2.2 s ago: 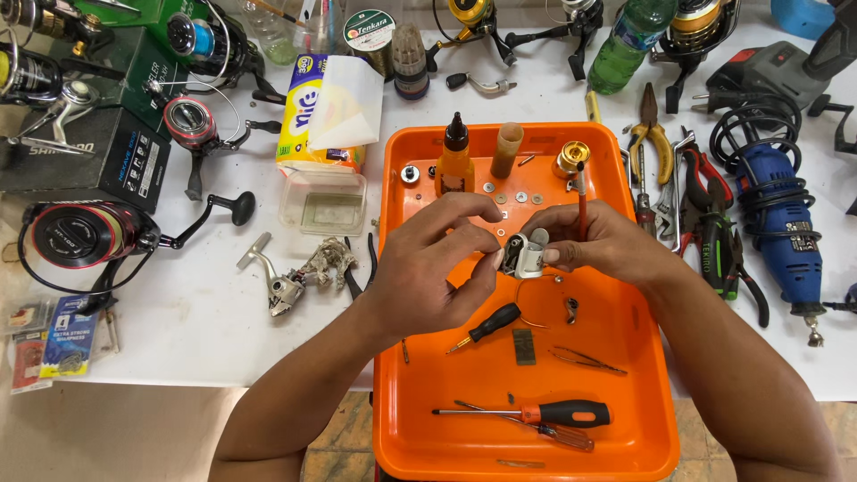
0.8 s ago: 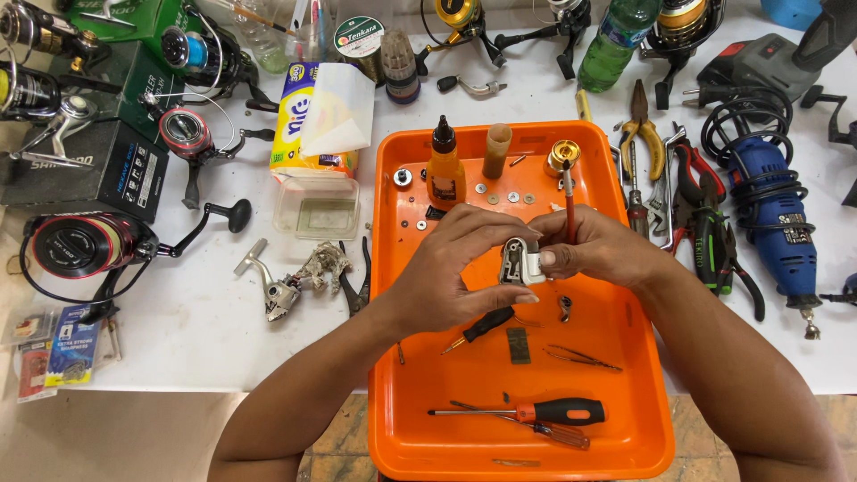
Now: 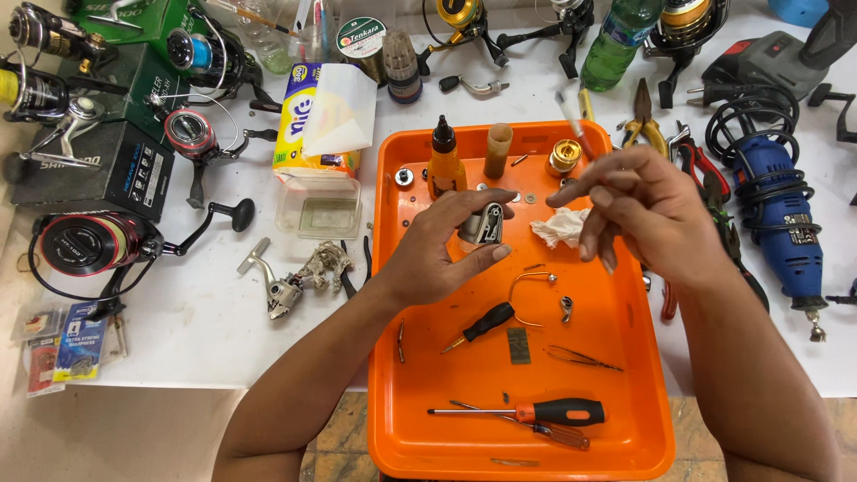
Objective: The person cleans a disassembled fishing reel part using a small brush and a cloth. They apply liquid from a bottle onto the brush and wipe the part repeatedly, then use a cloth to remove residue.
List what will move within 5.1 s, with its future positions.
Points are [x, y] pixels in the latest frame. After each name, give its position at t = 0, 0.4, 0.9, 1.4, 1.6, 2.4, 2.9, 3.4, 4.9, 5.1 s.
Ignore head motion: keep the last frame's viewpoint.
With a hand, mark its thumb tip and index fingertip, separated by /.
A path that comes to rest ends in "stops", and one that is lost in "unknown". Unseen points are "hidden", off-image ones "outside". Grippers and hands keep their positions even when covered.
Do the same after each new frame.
silver fishing reel rotor: [483, 224] [484, 222] [487, 227] [486, 228] [485, 229] [486, 233] [424, 194] [447, 213] [446, 209] [446, 205]
thin red-handled brush: [599, 167] [685, 205] [634, 239] [609, 267] [615, 266] [627, 265] [607, 170] [523, 62] [523, 60] [575, 41]
left hand: [508, 248]/[515, 194] [507, 244]/[514, 198] [510, 251]/[516, 208] [507, 243]/[517, 206] [506, 244]/[517, 207] [508, 248]/[523, 211] [445, 213]/[451, 162] [472, 232]/[475, 179] [472, 226]/[475, 172] [472, 223]/[474, 175]
right hand: [602, 191]/[590, 181] [648, 214]/[613, 201] [577, 237]/[559, 232] [543, 252]/[539, 240] [550, 249]/[546, 241] [567, 254]/[551, 239] [565, 175]/[566, 168] [504, 77]/[519, 86] [501, 77]/[513, 84] [550, 47]/[547, 63]

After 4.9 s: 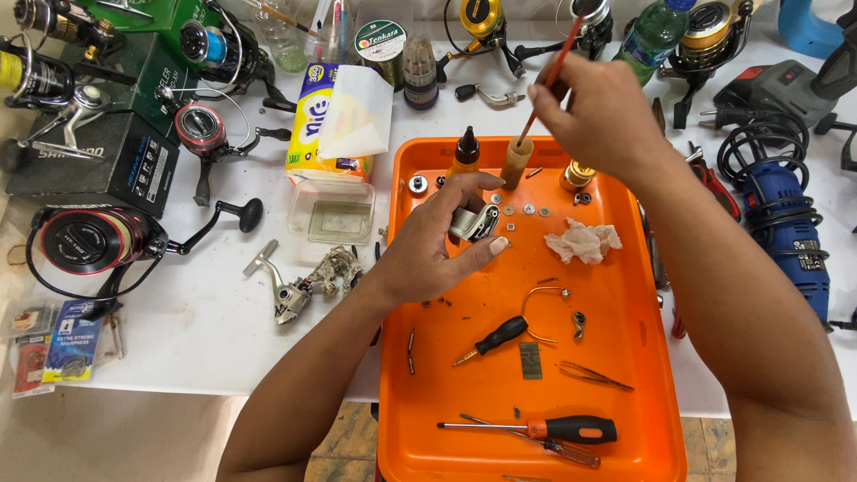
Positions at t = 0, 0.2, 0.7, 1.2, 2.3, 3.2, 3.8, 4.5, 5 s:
silver fishing reel rotor: [474, 222] [474, 218] [490, 235] [491, 236] [491, 238] [493, 242] [493, 240] [492, 237] [490, 232]
thin red-handled brush: [552, 75] [612, 61] [686, 188] [687, 207] [686, 224] [682, 214] [680, 212] [679, 238] [693, 209]
left hand: [501, 241]/[504, 186] [502, 238]/[503, 188] [496, 253]/[517, 199] [498, 257]/[517, 197] [499, 259]/[515, 197] [489, 265]/[515, 198] [490, 264]/[515, 198] [491, 261]/[515, 196] [498, 253]/[514, 191]
right hand: [529, 90]/[540, 97] [586, 65]/[581, 80] [638, 189]/[619, 188] [618, 205]/[611, 200] [605, 223]/[604, 215] [606, 219]/[600, 216] [610, 217]/[601, 212] [594, 231]/[595, 218] [650, 200]/[643, 193]

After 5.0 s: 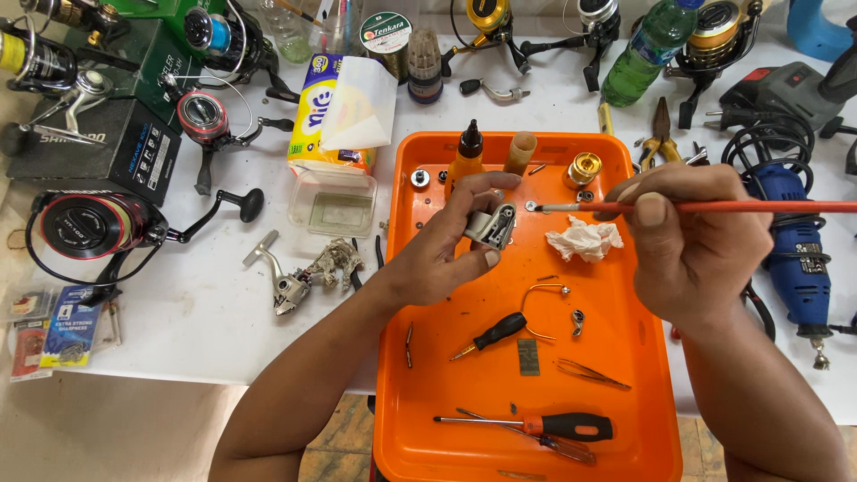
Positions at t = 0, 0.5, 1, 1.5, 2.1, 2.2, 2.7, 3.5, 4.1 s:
silver fishing reel rotor: [491, 226] [500, 223] [502, 226] [494, 221] [468, 193] [470, 196] [485, 212] [489, 231] [476, 215]
thin red-handled brush: [696, 206] [671, 214] [622, 197] [692, 200] [605, 246] [601, 222] [563, 259] [602, 235] [570, 229]
left hand: [499, 248]/[516, 185] [507, 249]/[517, 186] [506, 255]/[522, 192] [501, 248]/[512, 184] [483, 224]/[479, 149] [486, 227]/[482, 148] [507, 254]/[502, 170] [525, 254]/[519, 219] [519, 241]/[508, 199]
right hand: [654, 196]/[646, 190] [590, 212]/[592, 214] [554, 210]/[565, 212] [631, 187]/[624, 180] [578, 218]/[572, 205] [573, 236]/[564, 231] [559, 276]/[553, 266] [550, 249]/[554, 236] [522, 244]/[530, 234]

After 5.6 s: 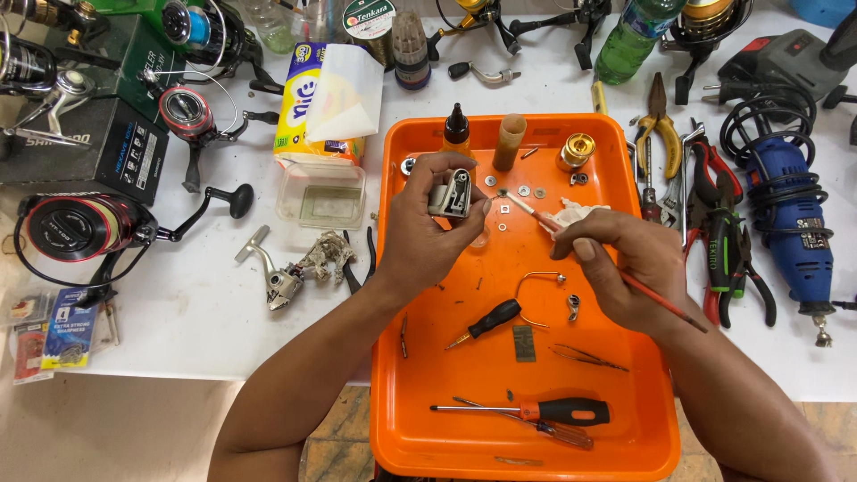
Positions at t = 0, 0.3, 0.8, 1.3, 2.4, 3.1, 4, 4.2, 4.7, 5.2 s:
silver fishing reel rotor: [451, 194] [449, 193] [446, 193] [446, 194] [461, 215] [467, 213] [443, 202] [430, 194] [452, 233] [448, 235]
thin red-handled brush: [600, 258] [599, 265] [595, 270] [595, 273] [564, 232] [558, 239] [629, 126] [555, 170] [507, 186] [577, 68]
left hand: [482, 202]/[470, 165] [481, 202]/[467, 165] [480, 200]/[466, 170] [480, 200]/[468, 171] [502, 227]/[490, 184] [510, 253]/[506, 185] [494, 216]/[470, 158] [477, 206]/[460, 145] [451, 249]/[477, 212] [458, 237]/[475, 209]
right hand: [578, 241]/[557, 238] [578, 244]/[558, 247] [576, 252]/[555, 250] [577, 253]/[556, 251] [538, 228]/[531, 220] [539, 233]/[530, 233] [575, 133]/[573, 137] [519, 186]/[525, 180] [490, 195]/[494, 190] [541, 75]/[552, 79]

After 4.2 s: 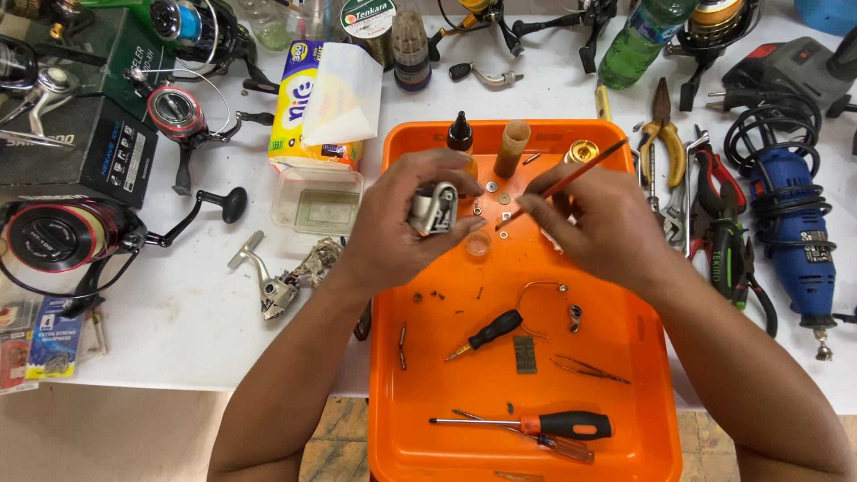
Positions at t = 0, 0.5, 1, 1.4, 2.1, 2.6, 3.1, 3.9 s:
silver fishing reel rotor: [434, 209] [455, 246] [451, 247] [453, 249] [446, 233] [443, 250] [444, 251] [451, 261]
thin red-handled brush: [562, 183] [512, 197] [586, 77] [553, 89] [646, 99] [654, 211] [665, 234] [673, 275]
left hand: [482, 221]/[467, 159] [454, 263]/[481, 225] [461, 250]/[479, 221] [446, 248]/[478, 221] [465, 247]/[478, 191] [493, 256]/[489, 220] [494, 254]/[485, 207] [504, 265]/[501, 231]
right hand: [525, 199]/[531, 192] [494, 206]/[498, 201] [549, 83]/[560, 88] [521, 98]/[540, 103] [581, 102]/[588, 108] [593, 219]/[585, 214] [602, 233]/[591, 222] [588, 262]/[586, 252]

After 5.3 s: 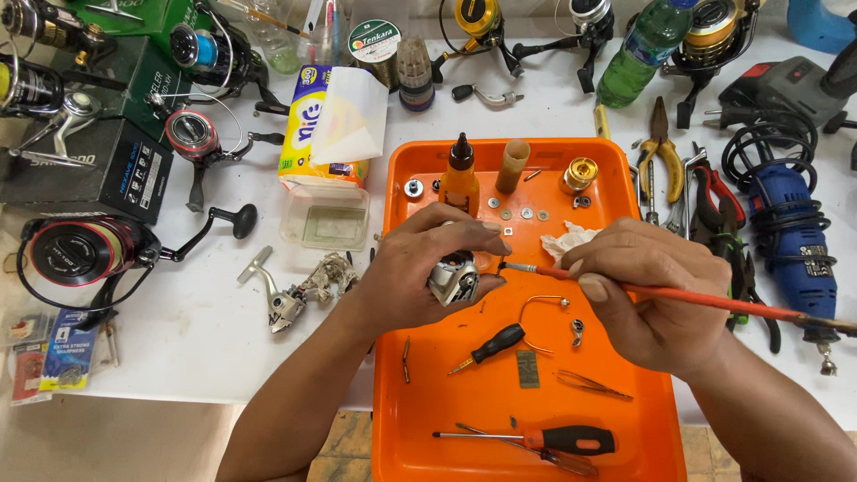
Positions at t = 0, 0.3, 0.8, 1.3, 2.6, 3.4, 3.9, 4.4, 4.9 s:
silver fishing reel rotor: [454, 280] [452, 279] [442, 273] [427, 223] [472, 281] [482, 292] [460, 272] [459, 255] [459, 260]
thin red-handled brush: [674, 295] [678, 294] [669, 308] [597, 325] [636, 311] [607, 298] [671, 287] [558, 300] [554, 303]
left hand: [500, 280]/[504, 249] [502, 278]/[494, 234] [499, 280]/[483, 227] [470, 252]/[459, 187] [498, 274]/[511, 233] [508, 281]/[518, 243] [508, 295]/[500, 215] [505, 283]/[492, 200] [505, 278]/[495, 204]
right hand: [590, 278]/[589, 271] [597, 276]/[596, 269] [595, 283]/[585, 273] [557, 311]/[551, 295] [562, 289]/[558, 281] [539, 288]/[542, 280] [593, 275]/[589, 274] [525, 268]/[523, 256] [525, 264]/[528, 254]

